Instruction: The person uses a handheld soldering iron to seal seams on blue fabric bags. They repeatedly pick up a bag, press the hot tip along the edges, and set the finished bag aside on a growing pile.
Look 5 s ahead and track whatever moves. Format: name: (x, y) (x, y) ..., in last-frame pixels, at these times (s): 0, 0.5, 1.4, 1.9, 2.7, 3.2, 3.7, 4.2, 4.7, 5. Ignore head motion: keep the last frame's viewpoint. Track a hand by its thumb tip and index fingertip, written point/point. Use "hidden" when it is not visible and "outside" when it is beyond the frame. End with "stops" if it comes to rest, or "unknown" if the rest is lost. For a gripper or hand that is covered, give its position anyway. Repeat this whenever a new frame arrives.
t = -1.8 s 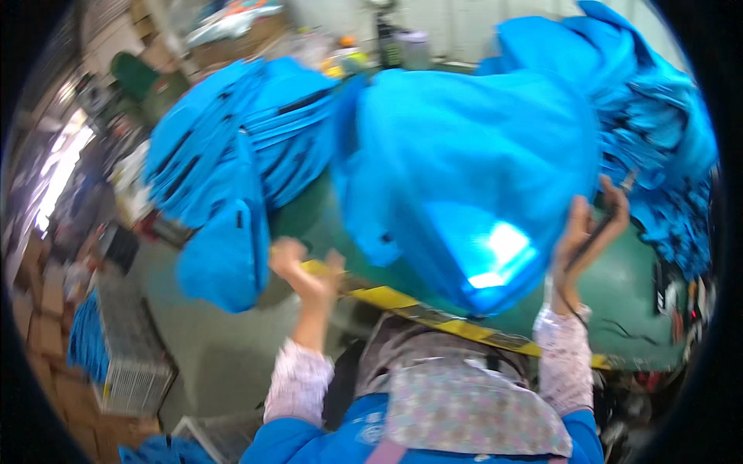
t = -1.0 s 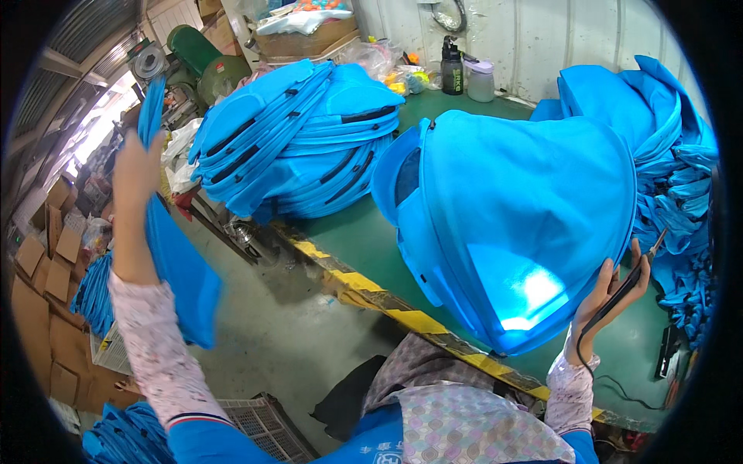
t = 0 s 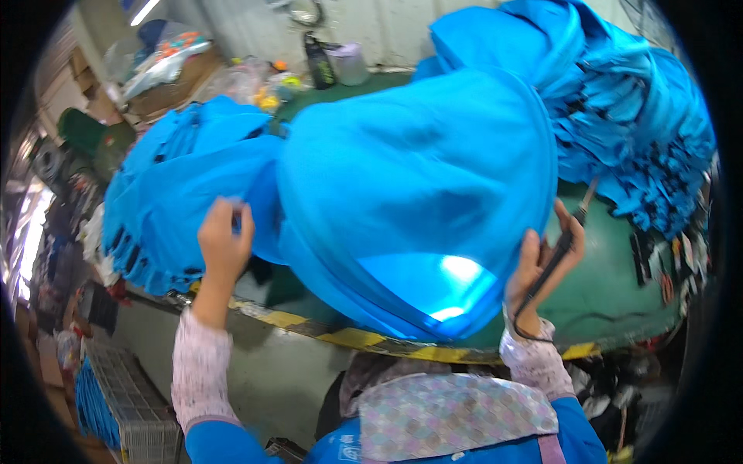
black soldering iron: (562, 246) (561, 243) (535, 250) (550, 333) (547, 331) (503, 265) (516, 344) (528, 315) (571, 234) (593, 256)
blue fabric canopy bag: (412, 197) (433, 198) (439, 188) (436, 185) (434, 179) (459, 191) (456, 185) (458, 188) (463, 205) (455, 200)
left hand: (249, 217)/(242, 213) (452, 330)/(450, 334) (457, 294)/(452, 279) (462, 287)/(456, 257) (467, 281)/(460, 260) (455, 285)/(449, 262) (457, 281)/(449, 263) (460, 282)/(453, 264) (417, 251)/(392, 218) (318, 120)/(310, 100)
right hand: (537, 234)/(571, 217) (537, 226)/(570, 210) (510, 237)/(542, 224) (520, 308)/(539, 294) (512, 313)/(526, 298) (465, 275)/(496, 256) (489, 326)/(500, 313) (486, 303)/(496, 288) (547, 220)/(572, 207) (571, 239)/(606, 226)

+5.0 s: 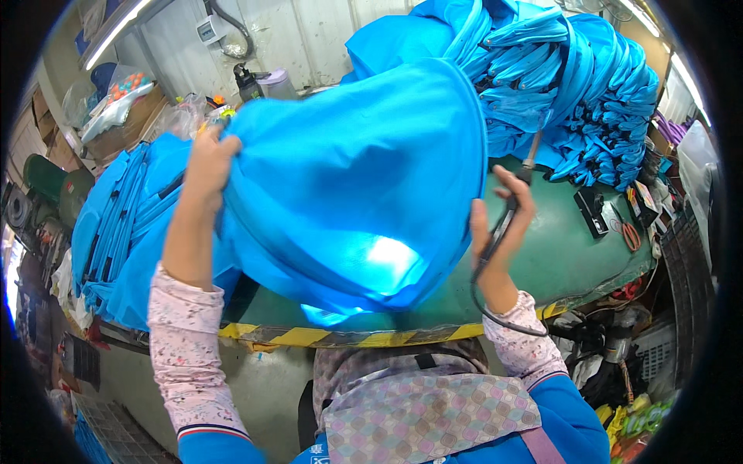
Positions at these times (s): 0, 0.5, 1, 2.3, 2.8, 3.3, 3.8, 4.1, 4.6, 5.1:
black soldering iron: (511, 209) (471, 269) (440, 203) (437, 238) (453, 314) (442, 310) (473, 213) (493, 190) (511, 209) (522, 209)
blue fabric canopy bag: (354, 186) (329, 201) (338, 189) (362, 185) (412, 176) (408, 176) (400, 170) (384, 100) (456, 16) (426, 51)
left hand: (236, 142)/(231, 127) (236, 68)/(248, 30) (368, 281)/(367, 270) (363, 287)/(348, 281) (388, 270)/(377, 270) (387, 271)/(374, 267) (407, 272)/(366, 240) (380, 165)/(367, 132) (496, 46)/(494, 25) (273, 275)/(274, 248)
right hand: (483, 199)/(516, 176) (410, 275)/(438, 252) (405, 205)/(427, 183) (404, 247)/(421, 225) (419, 305)/(424, 284) (407, 296)/(412, 277) (446, 200)/(480, 175) (438, 207)/(479, 164) (487, 212)/(510, 192) (508, 209)/(517, 189)

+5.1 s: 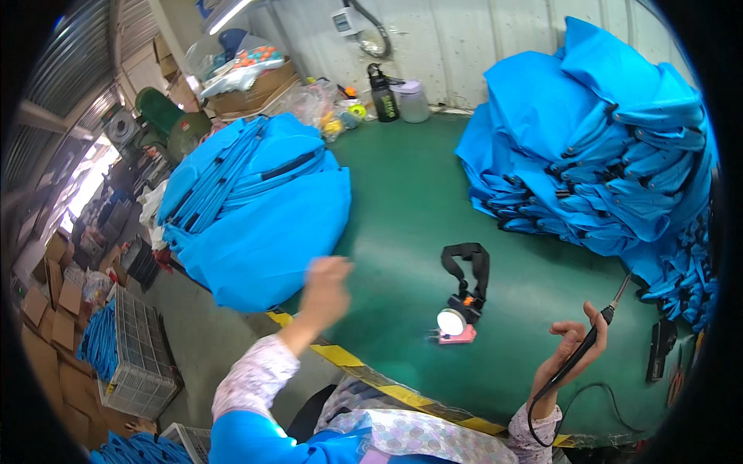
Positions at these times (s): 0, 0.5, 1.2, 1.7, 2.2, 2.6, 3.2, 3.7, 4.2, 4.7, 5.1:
black soldering iron: (590, 339) (518, 353) (482, 307) (474, 268) (492, 302) (466, 433) (482, 421) (456, 347) (440, 414) (463, 392) (536, 313)
blue fabric canopy bag: (267, 238) (286, 223) (388, 256) (392, 261) (418, 265) (440, 256) (435, 258) (438, 264) (437, 255) (440, 254) (432, 261)
left hand: (342, 288)/(351, 267) (233, 248)/(234, 233) (316, 262)/(338, 252) (426, 377)/(446, 343) (447, 357)/(455, 320) (453, 347)/(459, 321) (451, 347)/(452, 317) (429, 343)/(433, 318) (438, 334)/(432, 316) (438, 339)/(432, 322) (414, 375)/(404, 363)
right hand: (577, 334)/(598, 314) (500, 343)/(521, 327) (433, 295)/(486, 281) (447, 271)/(455, 245) (474, 295)/(481, 287) (457, 409)/(463, 404) (464, 393)/(473, 388) (433, 349)/(440, 335) (428, 391)/(434, 382) (424, 365)/(433, 354) (511, 298)/(540, 291)

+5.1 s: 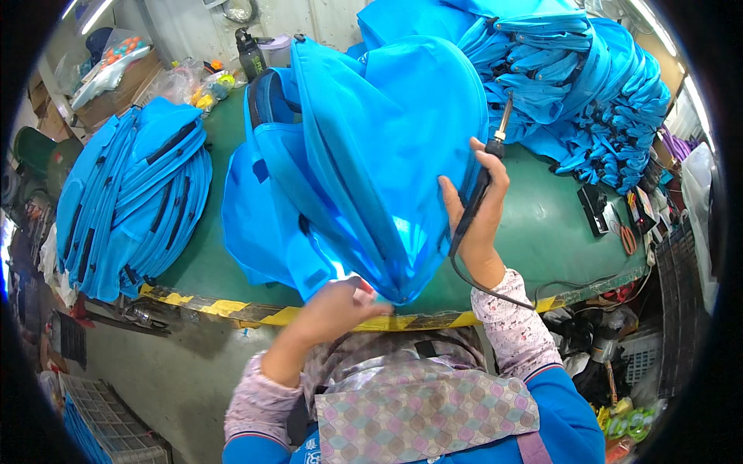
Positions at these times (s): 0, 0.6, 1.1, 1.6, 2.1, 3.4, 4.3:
black soldering iron: (483, 180) (584, 172) (474, 151) (474, 280) (443, 310) (436, 307) (504, 193)
blue fabric canopy bag: (360, 168) (334, 155) (325, 183) (366, 153) (358, 152) (401, 146) (368, 21)
left hand: (387, 298)/(367, 293) (227, 68)/(241, 33) (357, 373)/(330, 342) (397, 246)/(384, 217) (391, 245)/(376, 220) (391, 250)/(374, 248) (394, 78)/(404, 30)
right hand: (451, 178)/(480, 156) (523, 164)/(586, 147) (426, 155)/(464, 126) (445, 263)/(456, 248) (418, 282)/(422, 270) (410, 278)/(410, 267) (459, 192)/(497, 167)

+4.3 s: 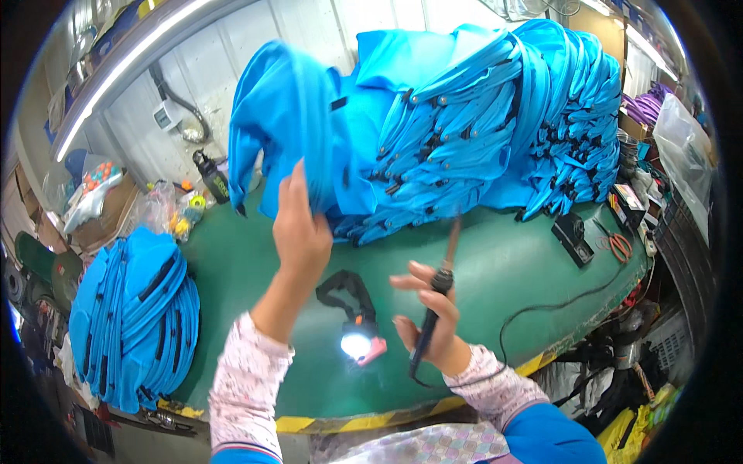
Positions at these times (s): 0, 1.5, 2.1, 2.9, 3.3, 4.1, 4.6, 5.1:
black soldering iron: (434, 307) (418, 322) (412, 331) (427, 355) (428, 366) (404, 312) (411, 281) (448, 283)
blue fabric canopy bag: (296, 133) (361, 115) stops
blue fabric canopy bag: hidden (103, 316) (117, 295) (123, 317) (153, 326) (213, 305) (285, 310) (310, 300)
blue fabric canopy bag: hidden hidden hidden hidden hidden (240, 438) (290, 410) (290, 410)
left hand: (314, 210)/(305, 163) (138, 348)/(121, 313) (186, 285)/(180, 274) (181, 368)/(166, 342) (110, 307)/(106, 290) (86, 223)/(100, 223) (233, 369)/(219, 363) (241, 390)/(209, 385)
right hand: (391, 316)/(417, 289) (405, 326)/(406, 304) (398, 336)/(399, 314) (407, 362)/(410, 348) (406, 372)/(408, 358) (355, 337)/(396, 274) (373, 281)/(402, 245) (407, 274)/(438, 242)

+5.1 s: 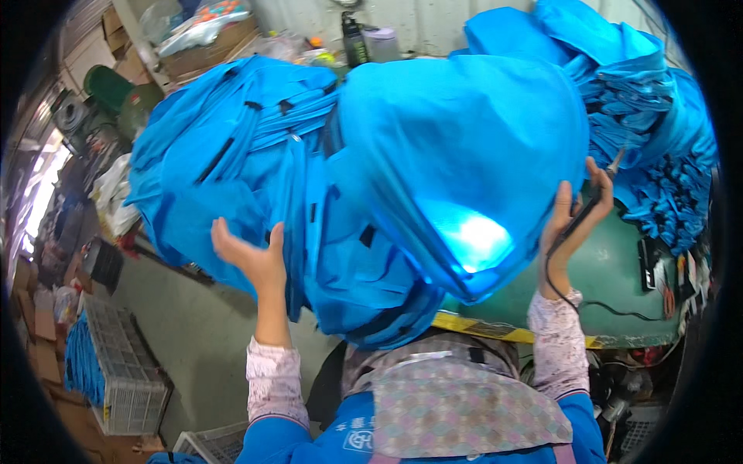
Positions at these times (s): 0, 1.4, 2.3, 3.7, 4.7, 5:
black soldering iron: (590, 203) (586, 206) (551, 201) (526, 249) (506, 317) (521, 298)
blue fabric canopy bag: (464, 168) (466, 159) (458, 154) (466, 162) (479, 165) (480, 162)
blue fabric canopy bag: (226, 215) (240, 194) (275, 193) stops
left hand: (321, 246)/(288, 230) (317, 136)/(308, 128) (467, 254)/(462, 240) (470, 258)/(463, 240) (468, 257)/(464, 246) (471, 260)/(465, 246)
right hand: (563, 181)/(594, 167) (564, 191)/(592, 181) (518, 186)/(559, 175) (503, 260)/(511, 240) (487, 298)/(495, 279) (491, 282)/(501, 264)

